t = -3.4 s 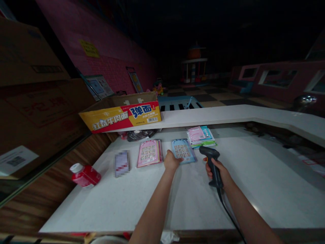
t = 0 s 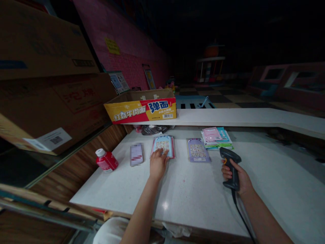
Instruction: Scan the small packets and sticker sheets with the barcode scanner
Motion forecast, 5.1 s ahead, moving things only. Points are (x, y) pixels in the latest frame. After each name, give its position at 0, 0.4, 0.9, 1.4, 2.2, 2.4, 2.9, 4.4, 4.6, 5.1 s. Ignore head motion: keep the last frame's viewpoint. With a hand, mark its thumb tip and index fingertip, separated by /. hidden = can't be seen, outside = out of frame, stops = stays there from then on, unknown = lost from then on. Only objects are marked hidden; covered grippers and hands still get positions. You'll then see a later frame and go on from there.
black barcode scanner: (232, 164) (231, 163) (231, 162) (231, 161) (232, 162) (231, 162) (220, 168) (214, 166) (214, 166) (219, 164)
purple sticker sheet: (198, 150) (198, 150) (200, 147) (200, 146) (193, 143) (190, 141) stops
left hand: (168, 157)/(168, 151) (182, 156)/(186, 152) (196, 162)/(197, 159) (194, 157)/(195, 157) (187, 154)/(184, 153) (185, 152)/(182, 152) stops
right hand: (228, 161)/(225, 161) (228, 160)/(225, 160) (228, 158)/(224, 159) (228, 158)/(225, 159) (228, 158)/(225, 159) (228, 159)/(225, 160) (213, 167)/(214, 168) (206, 165)/(212, 171) (205, 166)/(211, 170) (210, 161)/(212, 164)

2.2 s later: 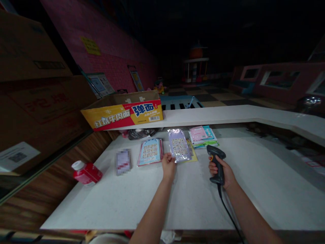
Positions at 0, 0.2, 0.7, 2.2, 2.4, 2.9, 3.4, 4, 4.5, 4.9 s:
black barcode scanner: (217, 160) (217, 160) (206, 167) (201, 167) (200, 167) (205, 164) (217, 160) stops
purple sticker sheet: (179, 146) (177, 144) (175, 144) (175, 143) (175, 143) (175, 145) (178, 145) (149, 152) stops
left hand: (176, 157)/(173, 156) (173, 155)/(170, 155) (172, 156)/(170, 156) (173, 156)/(170, 155) (173, 156)/(170, 155) (173, 155)/(170, 156) (174, 156)/(172, 155) (141, 157)/(141, 154) (157, 163)/(158, 157) (163, 160)/(166, 155)
right hand: (214, 157)/(212, 158) (213, 157)/(211, 159) (200, 167)/(201, 168) (193, 167)/(199, 171) (192, 167)/(199, 170) (197, 162)/(199, 165) (214, 158)/(209, 159) stops

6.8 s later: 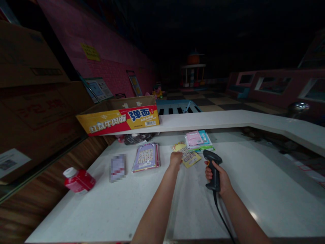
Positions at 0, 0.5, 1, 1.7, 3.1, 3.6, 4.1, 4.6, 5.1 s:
yellow sticker sheet: hidden (188, 155) (187, 152) (172, 148) (172, 149) (146, 151) (146, 157) stops
right hand: (210, 161)/(207, 162) (210, 161)/(207, 162) (210, 161)/(207, 162) (206, 164)/(203, 166) (206, 166)/(202, 168) (207, 167)/(203, 169) (208, 167)/(205, 169) (208, 165)/(204, 167) (213, 161)/(209, 165)

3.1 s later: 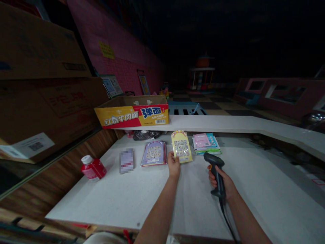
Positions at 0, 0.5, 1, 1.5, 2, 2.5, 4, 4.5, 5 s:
black barcode scanner: (216, 169) (217, 171) (219, 170) (218, 169) (223, 167) (222, 166) (203, 170) (204, 168) (213, 165)
yellow sticker sheet: (181, 147) (156, 147) (155, 152) stops
small pink packet: (201, 141) (201, 141) (201, 141) (201, 141) (201, 141) (201, 139) (180, 147) stops
left hand: (179, 155)/(176, 153) (150, 155)/(148, 149) (156, 162)/(159, 155) (167, 160)/(169, 154) (196, 146)/(196, 145) (198, 142)/(196, 144) (175, 151)/(174, 154) stops
right hand: (214, 167)/(209, 169) (215, 168)/(210, 170) (216, 168)/(212, 170) (216, 166)/(212, 168) (221, 163)/(216, 166) (221, 162)/(216, 165) (196, 171)/(200, 175) (197, 167)/(199, 170) (212, 162)/(206, 166)

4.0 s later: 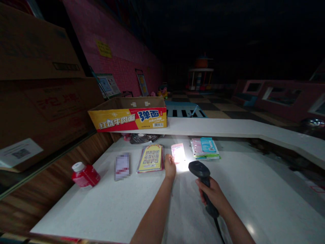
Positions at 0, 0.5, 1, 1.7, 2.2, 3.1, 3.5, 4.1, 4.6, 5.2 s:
black barcode scanner: (203, 178) (203, 175) (212, 172) (212, 174) (212, 174) (231, 171) (230, 171) (229, 171) (223, 171) (205, 176)
small pink packet: (178, 152) (178, 153) (180, 153) (154, 149) stops
small turquoise packet: (208, 145) (208, 145) (208, 145) (208, 145) (208, 145) (208, 145) (208, 144) (205, 142) (181, 150) (180, 152)
small pink packet: (198, 147) (198, 147) (198, 147) (198, 147) (198, 147) (198, 147) (198, 140) (205, 150) (199, 177) (199, 177)
left hand: (173, 156)/(172, 159) (173, 157)/(172, 159) (174, 159)/(174, 160) (147, 151)/(147, 152) (159, 158)/(160, 156) (203, 152)/(205, 147) (201, 150)/(204, 151) (201, 145)/(202, 146) (181, 156)/(176, 153) (178, 156)/(175, 158)
right hand: (195, 179)/(199, 183) (196, 175)/(198, 178) (211, 170)/(205, 172) (210, 170)/(205, 173) (210, 170)/(206, 173) (229, 167)/(224, 168) (228, 166)/(222, 168) (227, 166)/(221, 168) (221, 167)/(215, 170) (198, 176)/(199, 179)

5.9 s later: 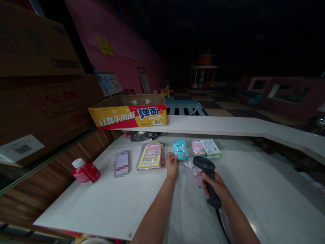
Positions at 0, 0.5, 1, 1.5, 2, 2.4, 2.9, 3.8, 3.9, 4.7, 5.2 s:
black barcode scanner: (207, 174) (212, 175) (214, 176) (217, 176) (217, 174) (217, 174) (216, 174) (206, 177) (206, 177) (215, 175) (215, 175)
small turquoise packet: (180, 150) (180, 151) (152, 156) (152, 158) (152, 158) (152, 158) (152, 158) (152, 158) (152, 158) (152, 158) hidden
small silver-white packet: (188, 163) (188, 163) (188, 163) (188, 163) (187, 160) (187, 159) (184, 158) (180, 151) (180, 152) (183, 157) (164, 144)
left hand: (178, 154)/(175, 156) (176, 154)/(176, 155) (145, 159)/(146, 159) (150, 162)/(150, 157) (187, 162)/(179, 159) (187, 164)/(177, 157) (181, 158)/(179, 157) (175, 155)/(175, 153) (175, 155)/(175, 153) (175, 155)/(174, 156) (162, 144)/(158, 144)
right hand: (201, 173)/(202, 176) (209, 172)/(206, 175) (210, 173)/(207, 176) (213, 173)/(209, 175) (214, 171)/(210, 173) (214, 170)/(209, 173) (213, 170)/(209, 173) (202, 178)/(200, 179) (202, 178)/(200, 180) (213, 170)/(208, 174) (212, 171)/(208, 175)

